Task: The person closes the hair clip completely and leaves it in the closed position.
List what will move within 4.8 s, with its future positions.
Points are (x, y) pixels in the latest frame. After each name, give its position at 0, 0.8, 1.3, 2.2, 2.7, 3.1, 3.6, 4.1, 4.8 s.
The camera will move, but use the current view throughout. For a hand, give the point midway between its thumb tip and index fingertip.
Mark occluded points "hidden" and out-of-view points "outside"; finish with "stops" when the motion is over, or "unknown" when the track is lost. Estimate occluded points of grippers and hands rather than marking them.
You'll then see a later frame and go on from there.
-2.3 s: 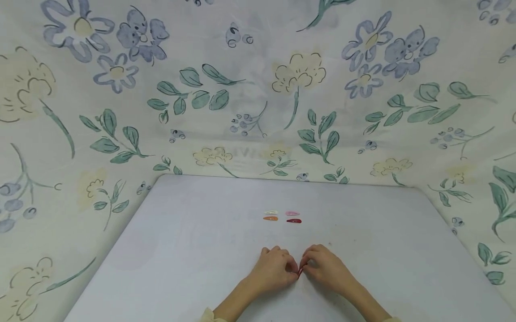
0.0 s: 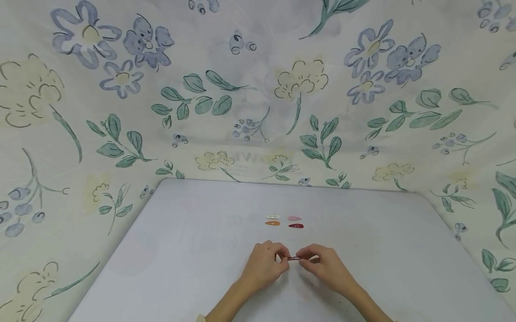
dark red hair clip: (293, 259) (287, 244) (286, 237) (282, 235) (282, 236) (282, 240) (294, 271) stops
left hand: (274, 257) (268, 244) (268, 237) (264, 235) (265, 236) (265, 240) (264, 241) (266, 243) (273, 261)
right hand: (284, 257) (279, 245) (278, 237) (273, 234) (273, 235) (275, 239) (280, 236) (280, 237) (289, 256)

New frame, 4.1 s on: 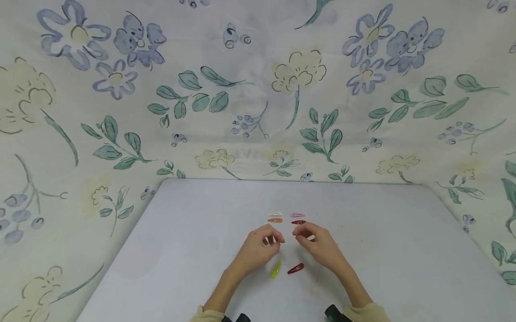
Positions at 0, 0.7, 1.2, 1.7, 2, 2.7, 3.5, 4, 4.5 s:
dark red hair clip: (296, 268) (296, 268) (297, 269) (298, 270) (299, 268) (290, 256) (276, 227) stops
left hand: (267, 241) (275, 259) (275, 268) (277, 268) (277, 268) (271, 255) (258, 226) stops
right hand: (282, 235) (291, 254) (289, 264) (288, 267) (290, 267) (283, 255) (268, 226) (267, 227) (272, 226)

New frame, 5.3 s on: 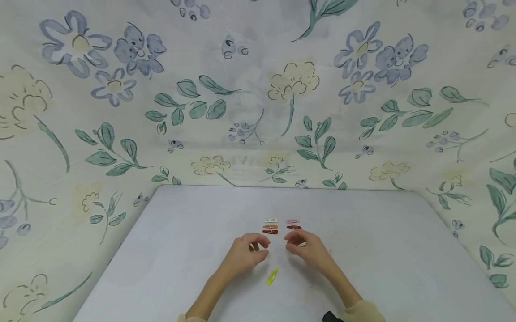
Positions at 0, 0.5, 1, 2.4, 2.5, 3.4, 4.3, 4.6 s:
yellow hair clip: (272, 276) (272, 276) (273, 276) (270, 268) (270, 265) (277, 246) (283, 235) (282, 236)
left hand: (254, 246) (256, 263) (255, 271) (253, 267) (253, 265) (259, 245) (265, 234) (265, 235)
right hand: (272, 241) (267, 256) (263, 268) (261, 266) (261, 264) (269, 245) (272, 234) (272, 235)

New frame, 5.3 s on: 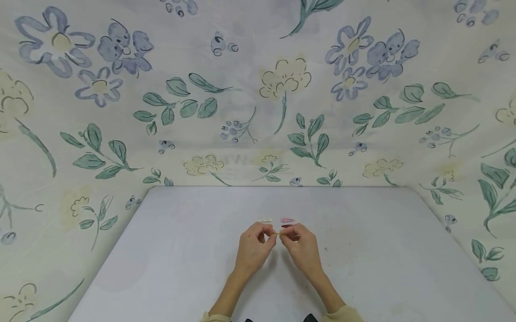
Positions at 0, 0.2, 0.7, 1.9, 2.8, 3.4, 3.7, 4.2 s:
yellow hair clip: (278, 233) (278, 233) (278, 234) (283, 232) (287, 227) (289, 230) stops
left hand: (261, 234) (261, 234) (262, 235) (268, 233) (272, 226) (274, 230) stops
right hand: (268, 233) (268, 233) (268, 233) (271, 232) (279, 227) stops

